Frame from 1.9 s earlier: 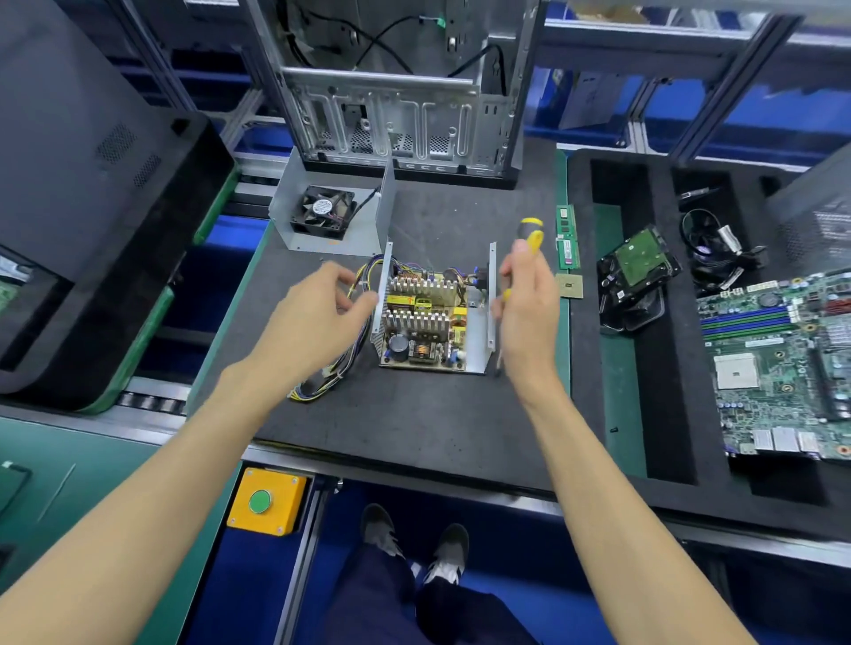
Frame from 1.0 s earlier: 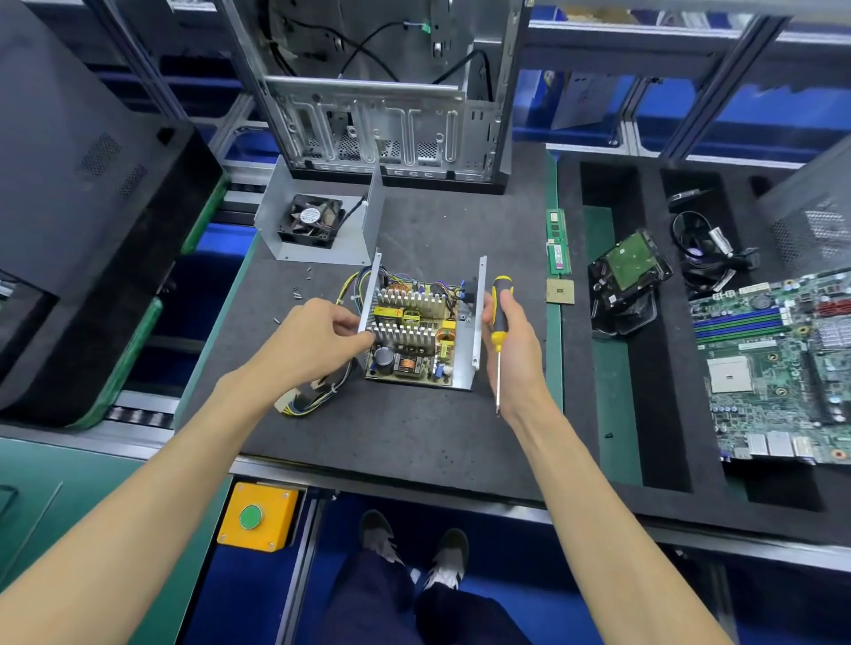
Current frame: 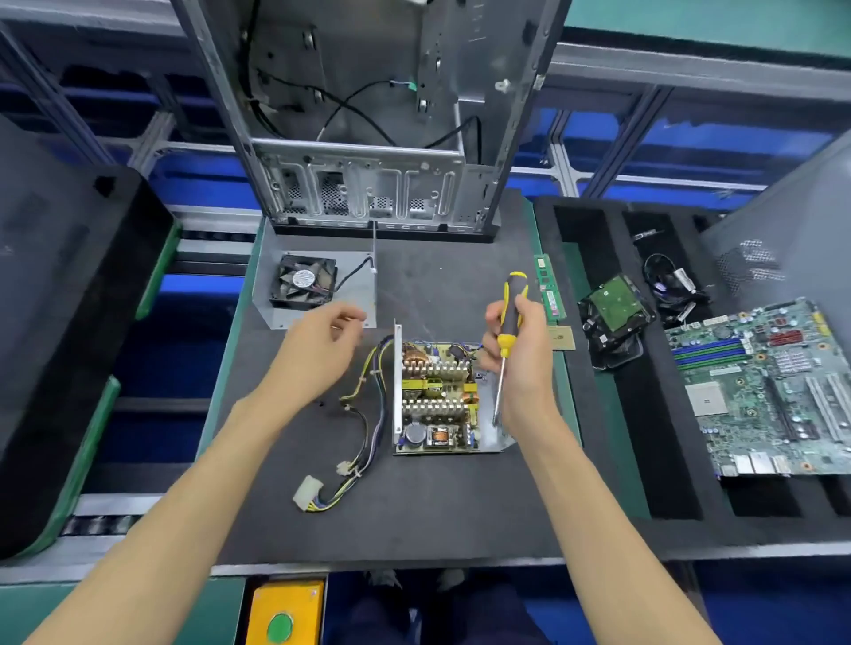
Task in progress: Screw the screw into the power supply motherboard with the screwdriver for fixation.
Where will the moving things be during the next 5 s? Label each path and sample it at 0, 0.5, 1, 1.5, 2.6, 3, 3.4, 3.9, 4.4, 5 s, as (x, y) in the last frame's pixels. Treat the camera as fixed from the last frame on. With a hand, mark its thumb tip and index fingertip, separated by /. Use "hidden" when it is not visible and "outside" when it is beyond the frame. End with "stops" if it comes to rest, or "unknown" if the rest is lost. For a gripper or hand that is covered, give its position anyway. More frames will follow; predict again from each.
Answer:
yellow and black screwdriver: (508, 338) (412, 325) (409, 308) (457, 302) (538, 318) (581, 328) (580, 342) (567, 336) (553, 334) (521, 333)
small screw: hidden hidden hidden (384, 302) (470, 294) (493, 324) (500, 347) (499, 350) (497, 351) (486, 362)
left hand: (353, 323)/(365, 320) (284, 367)/(295, 364) (296, 341)/(302, 347) (370, 303)/(378, 303) (464, 290)/(467, 287) (491, 352)/(486, 330) (487, 352)/(487, 329) (474, 341)/(475, 338) (476, 351)/(481, 352) (477, 360)/(477, 356)
right hand: (512, 303)/(493, 321) (422, 295)/(406, 313) (424, 286)/(406, 300) (476, 288)/(457, 298) (565, 315)/(541, 314) (611, 319)/(589, 321) (607, 328)/(585, 327) (582, 319)/(574, 314) (556, 317)/(551, 317) (512, 325)/(513, 334)

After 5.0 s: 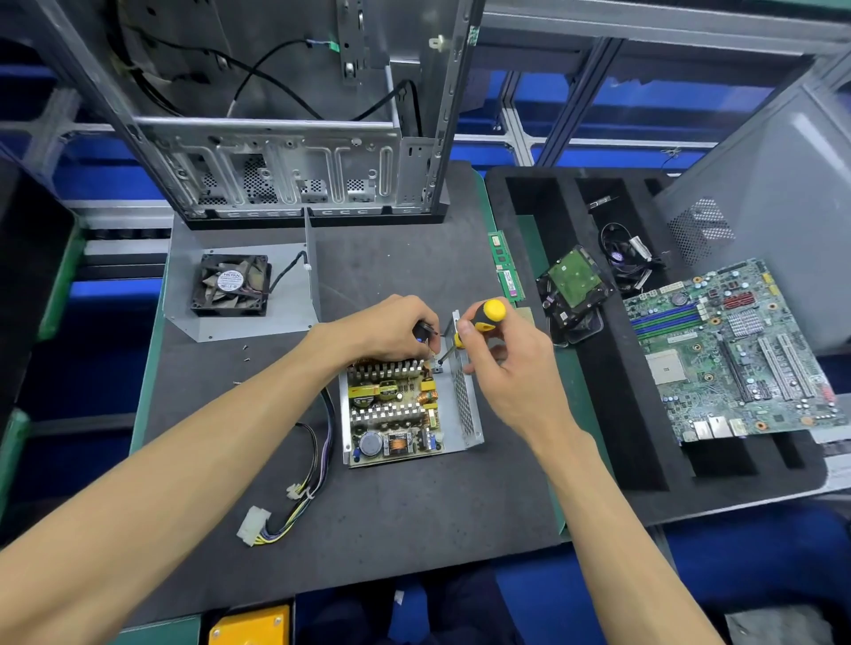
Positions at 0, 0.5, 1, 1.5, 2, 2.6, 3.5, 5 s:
left hand: (434, 354)/(432, 351) (430, 349)/(426, 348) (430, 351)/(425, 350) (433, 346)/(440, 344) (487, 324)/(455, 308) (461, 338)/(465, 336) (486, 334)/(455, 315) (459, 336)/(472, 322)
right hand: (462, 320)/(465, 329) (454, 326)/(461, 335) (446, 332)/(456, 335) (433, 332)/(474, 337) (437, 332)/(454, 320) (447, 350)/(459, 347) (449, 350)/(445, 351) (446, 348)/(450, 331)

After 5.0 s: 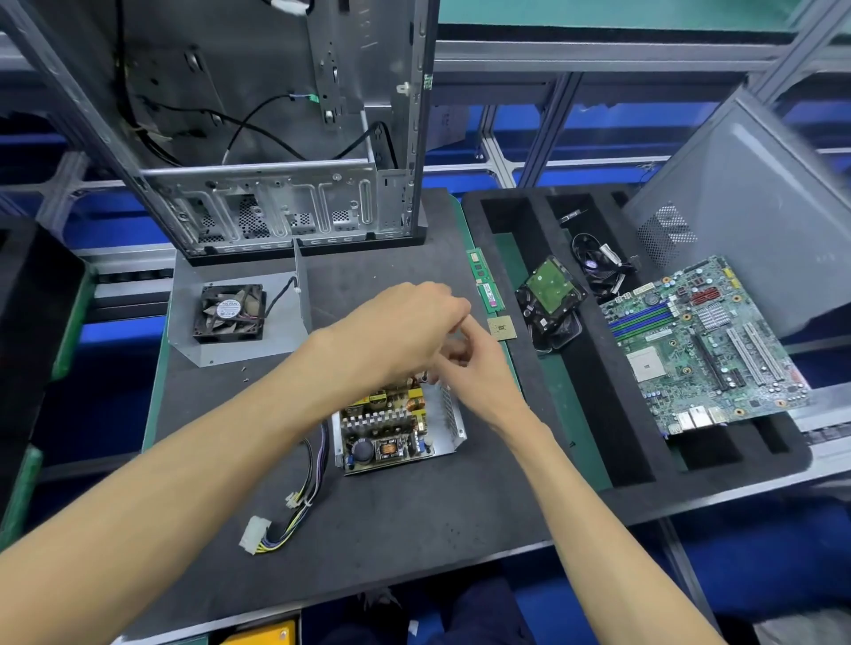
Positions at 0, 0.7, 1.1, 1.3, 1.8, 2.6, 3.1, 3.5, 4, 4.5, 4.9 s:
yellow and black screwdriver: (445, 346) (485, 329) (476, 358) (480, 359) (484, 356) (480, 359) (480, 360) (467, 351) (468, 347) (501, 365) (506, 381)
open power supply unit with cables: (392, 408) (392, 408) (394, 405) (394, 405) (395, 404) (393, 406) (393, 407) (394, 407) (399, 408) (422, 409) (422, 408)
left hand: (437, 342)/(447, 328) (400, 277)/(417, 283) (434, 360)/(423, 336) (435, 363)/(426, 335) (427, 366)/(426, 345) (433, 366)/(424, 358) (438, 361)/(431, 348) (427, 370)/(421, 331) (353, 378)/(324, 398) (472, 364)/(425, 355) (473, 367)/(467, 364)
right hand: (426, 354)/(429, 338) (491, 303)/(485, 319) (435, 353)/(450, 347) (440, 353)/(455, 341) (437, 353)/(458, 344) (439, 346)/(465, 357) (450, 344)/(459, 356) (431, 364)/(459, 359) (441, 364)/(463, 359) (498, 334)/(482, 356) (513, 343)/(500, 365)

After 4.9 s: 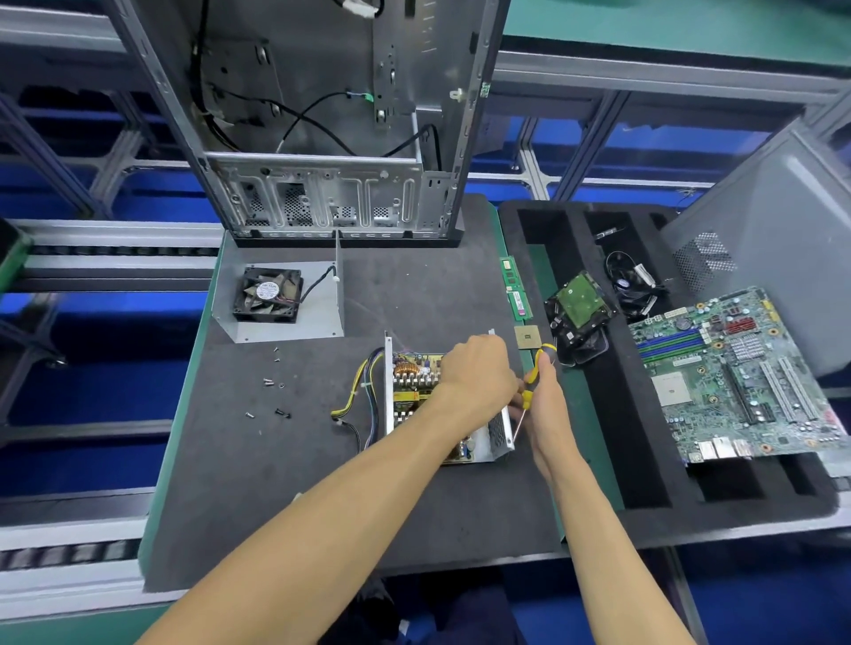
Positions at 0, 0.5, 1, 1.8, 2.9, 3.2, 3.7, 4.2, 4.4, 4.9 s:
yellow and black screwdriver: (529, 388) (532, 347) (526, 335) (514, 305) (511, 306) (516, 310) (519, 308) (521, 309) (523, 310) (533, 311)
open power supply unit with cables: (445, 404) (465, 390) (440, 387) (455, 382) stops
small black screw: hidden hidden hidden hidden (438, 318) (445, 307) (450, 299) (450, 296) (449, 300) (466, 293)
left hand: (499, 371)/(493, 367) (479, 338)/(484, 345) (427, 346)/(447, 326) (362, 322)/(375, 333) (431, 307)/(426, 312) (441, 309)/(442, 312) (445, 302)/(450, 303) (447, 299)/(451, 302) (445, 303)/(445, 310) (423, 271)/(409, 277)
right hand: (540, 352)/(524, 372) (510, 337)/(486, 346) (491, 320)/(496, 341) (530, 270)/(501, 304) (524, 276)/(497, 300) (527, 288)/(502, 303) (533, 289)/(505, 301) (535, 291)/(508, 302) (535, 293)/(509, 305) (546, 294)/(521, 303)

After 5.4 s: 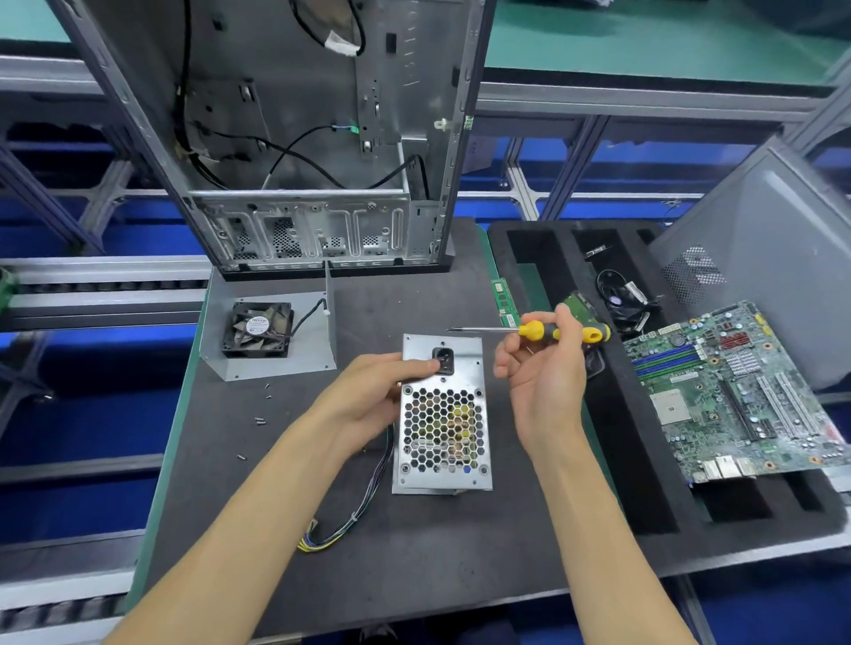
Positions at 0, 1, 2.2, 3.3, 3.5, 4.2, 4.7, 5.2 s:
yellow and black screwdriver: (535, 330) (544, 314) (520, 329) (516, 335) (516, 337) (514, 333) (514, 297) (501, 298)
small black screw: (455, 330) (454, 338) (439, 336) stops
right hand: (552, 307)/(519, 323) (557, 283)/(523, 309) (540, 302)/(505, 321) (536, 310)/(502, 327) (535, 312)/(503, 329) (535, 308)/(501, 325) (507, 262)/(493, 302) (488, 268)/(483, 315)

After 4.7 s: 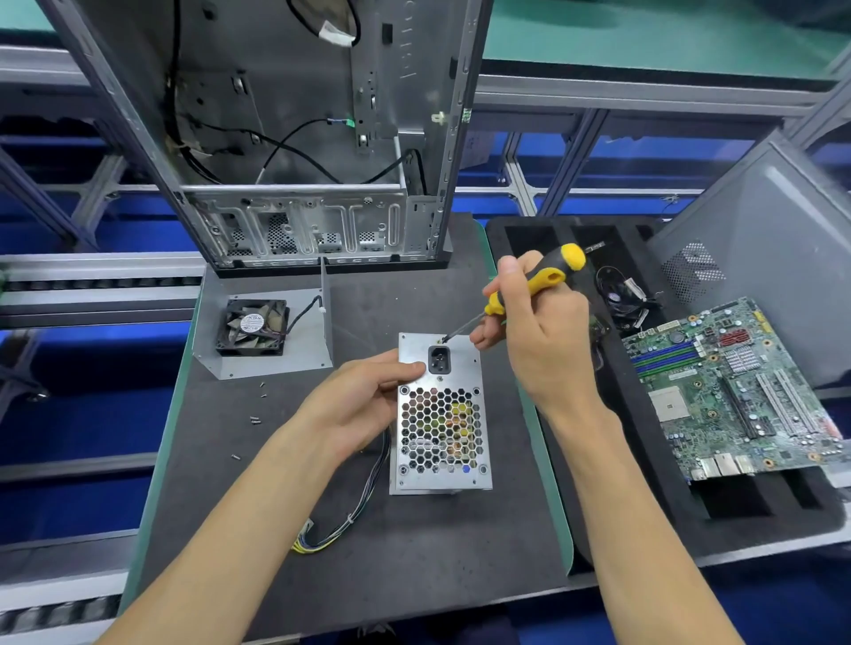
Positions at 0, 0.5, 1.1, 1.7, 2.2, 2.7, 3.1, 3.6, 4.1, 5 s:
yellow and black screwdriver: (513, 295) (499, 296) (470, 277) (452, 280) (479, 278) (478, 283) (471, 280) (453, 281) stops
right hand: (506, 259)/(492, 300) (486, 265)/(481, 313) (492, 224)/(445, 212) (473, 215)/(442, 236) (506, 222)/(471, 239) (508, 227)/(474, 242) (499, 219)/(457, 234) (473, 223)/(439, 229) (465, 223)/(446, 219) (437, 233)/(454, 229)

